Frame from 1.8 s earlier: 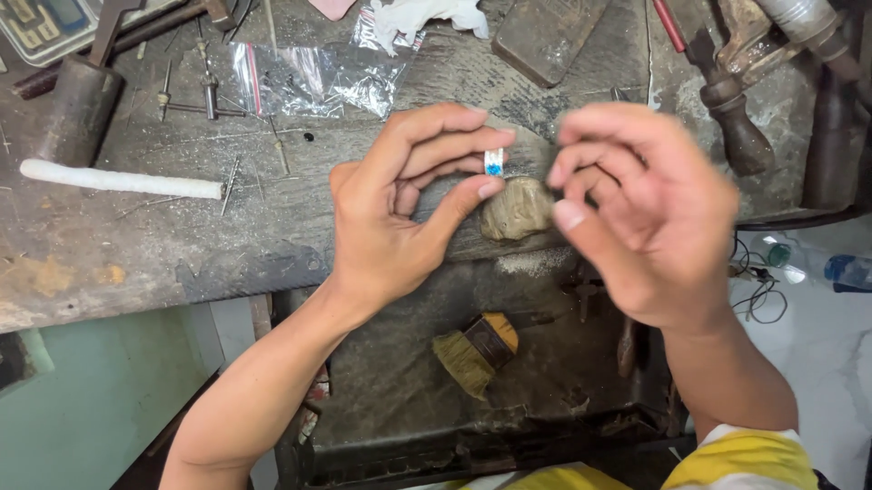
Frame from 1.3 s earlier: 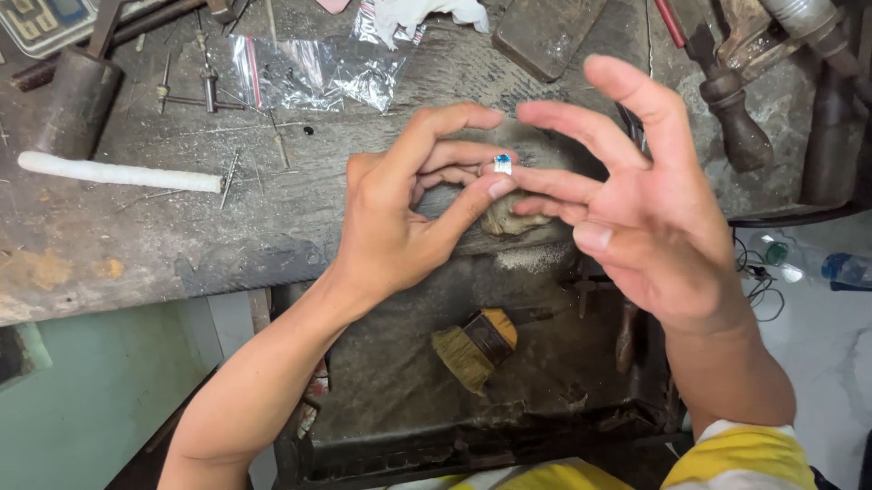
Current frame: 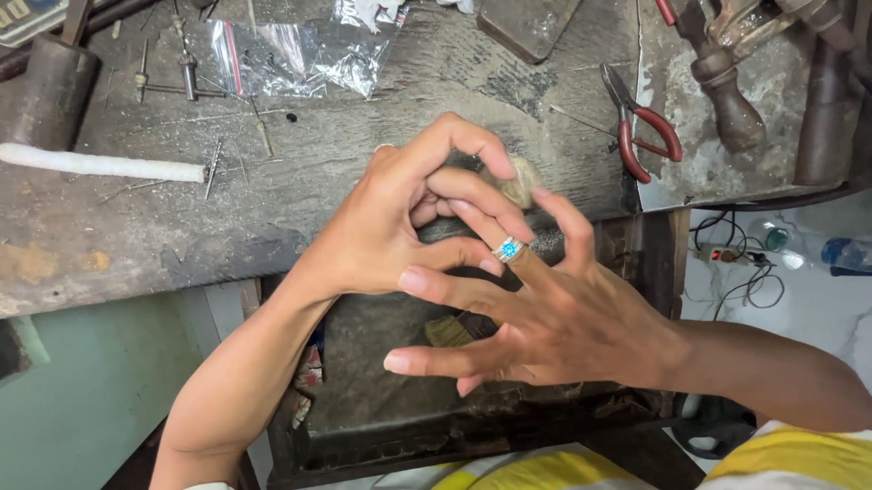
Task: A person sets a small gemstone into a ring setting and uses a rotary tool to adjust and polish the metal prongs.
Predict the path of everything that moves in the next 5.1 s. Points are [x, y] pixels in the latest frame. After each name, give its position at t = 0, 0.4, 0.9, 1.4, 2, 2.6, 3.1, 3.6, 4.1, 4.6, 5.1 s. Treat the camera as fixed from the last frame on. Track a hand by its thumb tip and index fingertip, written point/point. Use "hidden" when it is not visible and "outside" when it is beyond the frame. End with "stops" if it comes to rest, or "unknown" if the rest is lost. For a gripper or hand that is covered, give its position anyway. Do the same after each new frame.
silver ring with blue gemstone: [508, 250] [504, 234] [506, 241] [530, 236] [521, 250] [500, 283] [445, 204] stops
gray rotary tool handpiece: [817, 11] [817, 11] [817, 11] [817, 11] [817, 11] [817, 11] outside [791, 6] [580, 306] [517, 298] [586, 366]
left hand: [501, 244]/[503, 183] [483, 228]/[489, 157] [499, 243]/[489, 161] [458, 150]/[444, 87] [536, 230]/[519, 227] [513, 293]/[526, 282] [410, 191]/[401, 189] [371, 202]/[363, 174] [500, 288]/[485, 276] [498, 285]/[473, 298] [522, 395]/[552, 361]
right hand: [438, 387]/[398, 363] [445, 365]/[414, 318] [440, 371]/[409, 352] [414, 306]/[383, 253] [422, 298]/[451, 269] [521, 467]/[500, 395] [748, 47]/outside [791, 54]/[830, 4] [559, 201]/[555, 132] unknown

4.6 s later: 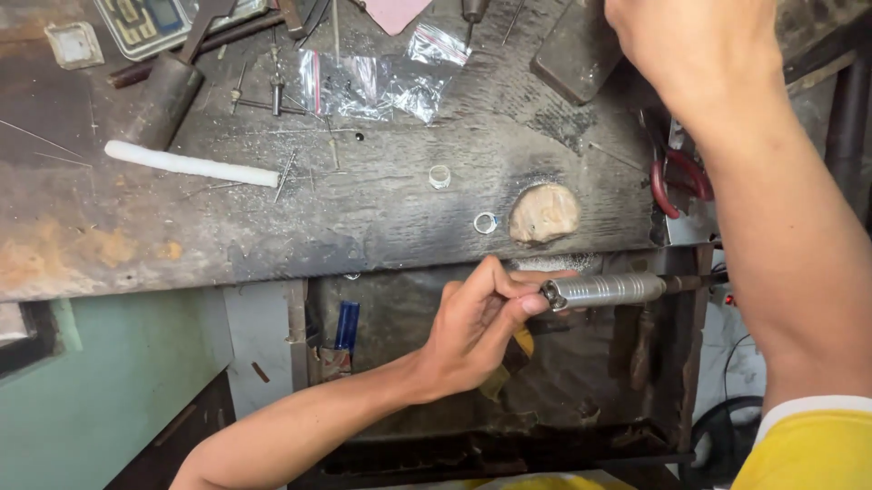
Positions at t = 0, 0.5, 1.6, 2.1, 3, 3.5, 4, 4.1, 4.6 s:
gray rotary tool handpiece: [604, 290] [632, 372] [653, 458] [641, 401] [613, 367] [602, 332] [613, 238] [634, 253] [675, 265]
T-handled metal chuck key: [277, 99] [277, 99] [277, 99] [277, 99] [365, 135] [434, 163] [650, 261] [643, 262] [617, 267]
left hand: [541, 298]/[515, 309] [553, 408]/[582, 377] outside/[611, 462] [577, 440]/[574, 425] [580, 418]/[560, 401] [534, 356]/[536, 358] [535, 242]/[522, 207] [545, 248]/[536, 212] [571, 264]/[573, 238]

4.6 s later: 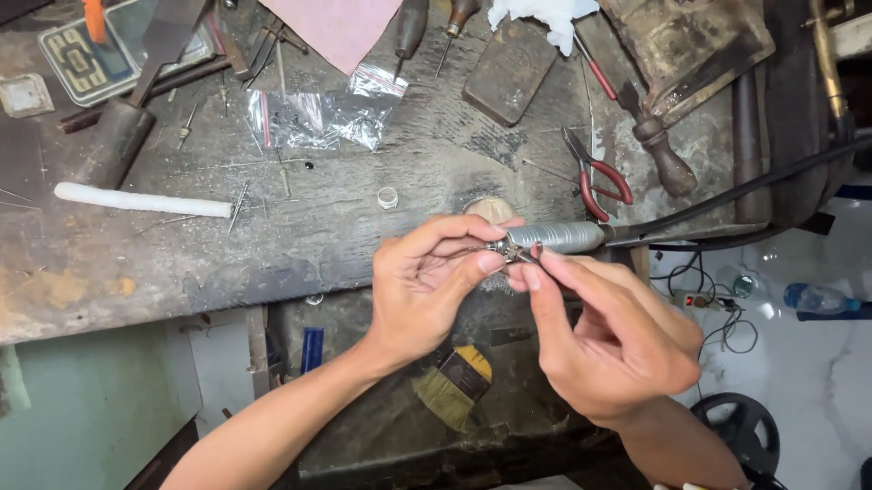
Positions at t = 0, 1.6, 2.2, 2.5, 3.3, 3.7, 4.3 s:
gray rotary tool handpiece: [552, 240] [531, 233] [532, 233] [527, 233] [518, 230] [500, 225] [524, 236]
T-handled metal chuck key: [526, 255] [491, 243] [492, 246] [486, 245] [480, 240] [480, 231] hidden
left hand: [497, 260]/[497, 237] [453, 239]/[440, 252] [450, 236]/[449, 238] [450, 237]/[445, 239] [444, 234]/[441, 241] [437, 232]/[435, 236] [314, 210]/[321, 209]

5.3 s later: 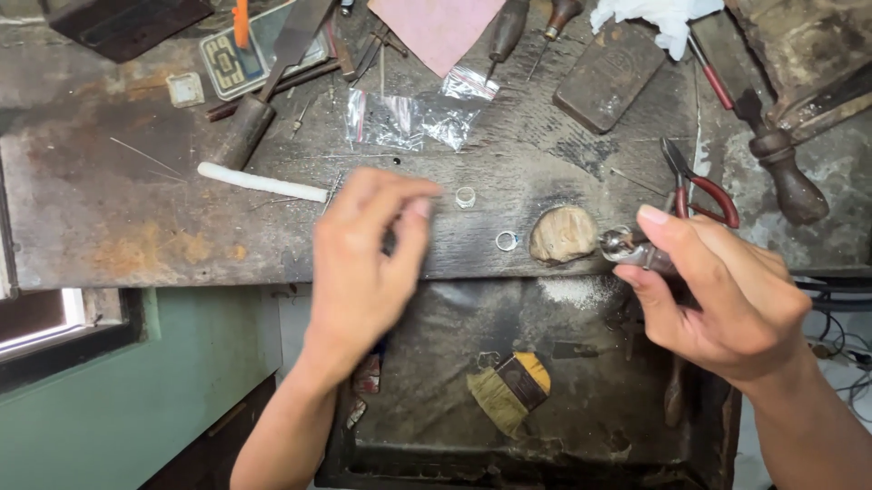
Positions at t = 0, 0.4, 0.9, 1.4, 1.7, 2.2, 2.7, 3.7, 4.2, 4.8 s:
gray rotary tool handpiece: [638, 249] [639, 260] [628, 259] [612, 238] [573, 227] [570, 229] [561, 235] [550, 242] [568, 246] [563, 250]
T-handled metal chuck key: hidden hidden hidden hidden hidden [571, 243] [590, 221] [597, 238] [601, 245] [591, 245]
thin sanding mandrel bit: [491, 211] [559, 237] [565, 251] [550, 235] [542, 235] [529, 234] [518, 237] [511, 241] [511, 243] [505, 237]
left hand: [422, 203]/[435, 192] [529, 231]/[553, 224] [539, 239]/[549, 234] [552, 251]/[543, 255] [540, 232]/[528, 248] [513, 234]/[516, 232] [497, 238]/[503, 235] [490, 247]/[496, 242] [491, 239]/[506, 235] [484, 231]/[503, 225]
right hand: [627, 259]/[655, 219] [619, 273]/[653, 224] [607, 276]/[636, 223] [585, 245]/[609, 193] [558, 240]/[561, 208] [565, 251]/[571, 210] [619, 239]/[573, 230] [607, 241]/[558, 242] [583, 249]/[586, 241] [577, 251]/[579, 240]

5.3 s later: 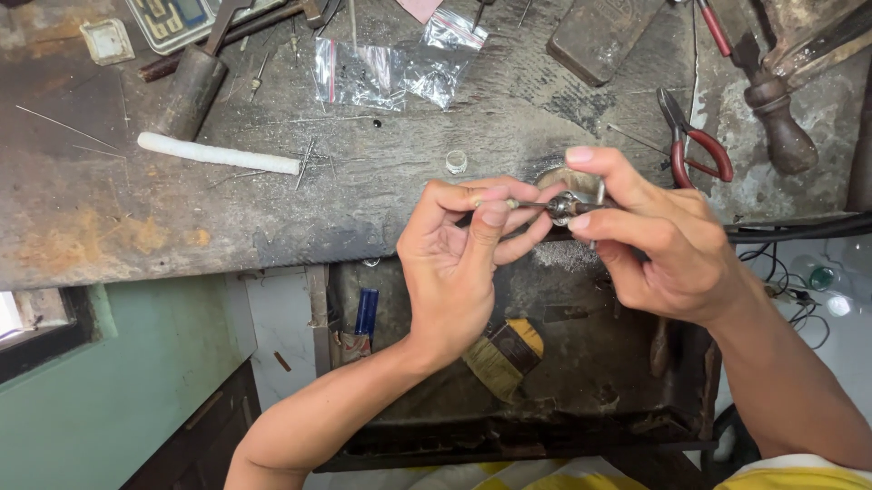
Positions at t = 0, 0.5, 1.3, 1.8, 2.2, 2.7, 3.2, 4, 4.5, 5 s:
gray rotary tool handpiece: [574, 208] [584, 213] [574, 218] [570, 217] [552, 212] [557, 221] [562, 230] [571, 236] [572, 237] [581, 243]
T-handled metal chuck key: [598, 201] [604, 214] [598, 212] [594, 211] [570, 201] [575, 213] [581, 228] [590, 250] [592, 253] [594, 257]
thin sanding mandrel bit: [514, 203] [519, 210] [517, 214] [531, 214] [517, 206] [523, 219] [527, 228] [536, 234] [541, 234] [546, 242]
left hand: [498, 205]/[494, 214] [504, 213]/[494, 223] [514, 218]/[503, 228] [574, 248]/[547, 180] [554, 231]/[539, 208] [558, 245]/[545, 223] [560, 249]/[546, 229] [563, 250]/[551, 235] [567, 250]/[557, 222] [571, 254]/[558, 239]
right hand: [594, 212]/[590, 219] [613, 232]/[600, 167] [604, 241]/[578, 202] [596, 225]/[587, 221] [614, 232]/[582, 211] [585, 265]/[590, 222] [584, 260]/[590, 227] [627, 237]/[621, 234] [592, 254]/[605, 236] [626, 247]/[619, 239]

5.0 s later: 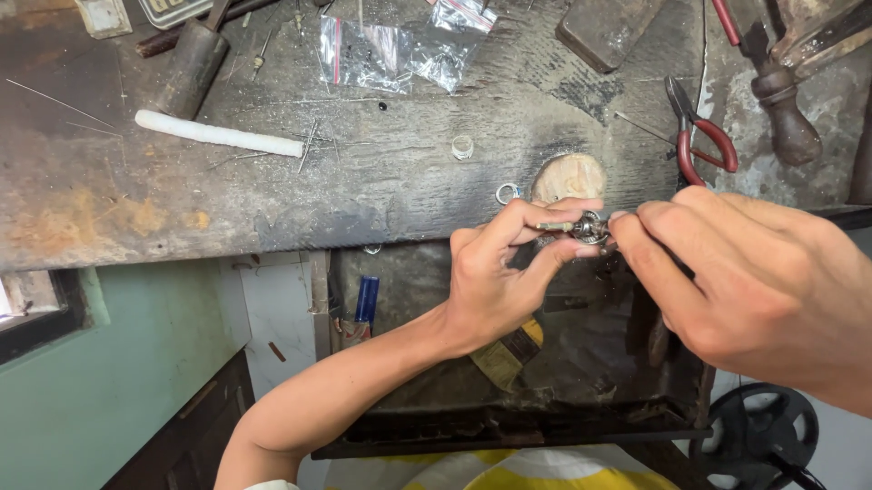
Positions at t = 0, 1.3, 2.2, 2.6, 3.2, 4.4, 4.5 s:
T-handled metal chuck key: [610, 237] [606, 234] [416, 97] stops
thin sanding mandrel bit: [556, 226] [554, 233] [554, 218] [553, 209] [546, 213] [543, 203] [543, 201]
left hand: [581, 238]/[569, 222] [583, 247]/[562, 234] [544, 219]/[532, 228] [541, 221]/[537, 205] [550, 221]/[537, 212] [552, 213]/[536, 206] [547, 212]/[534, 204]
right hand: [642, 228]/[633, 222] [613, 241]/[615, 225] [576, 228]/[564, 205] [575, 211]/[571, 201] [564, 220]/[575, 218] [566, 195]/[575, 204] [566, 196]/[574, 203]

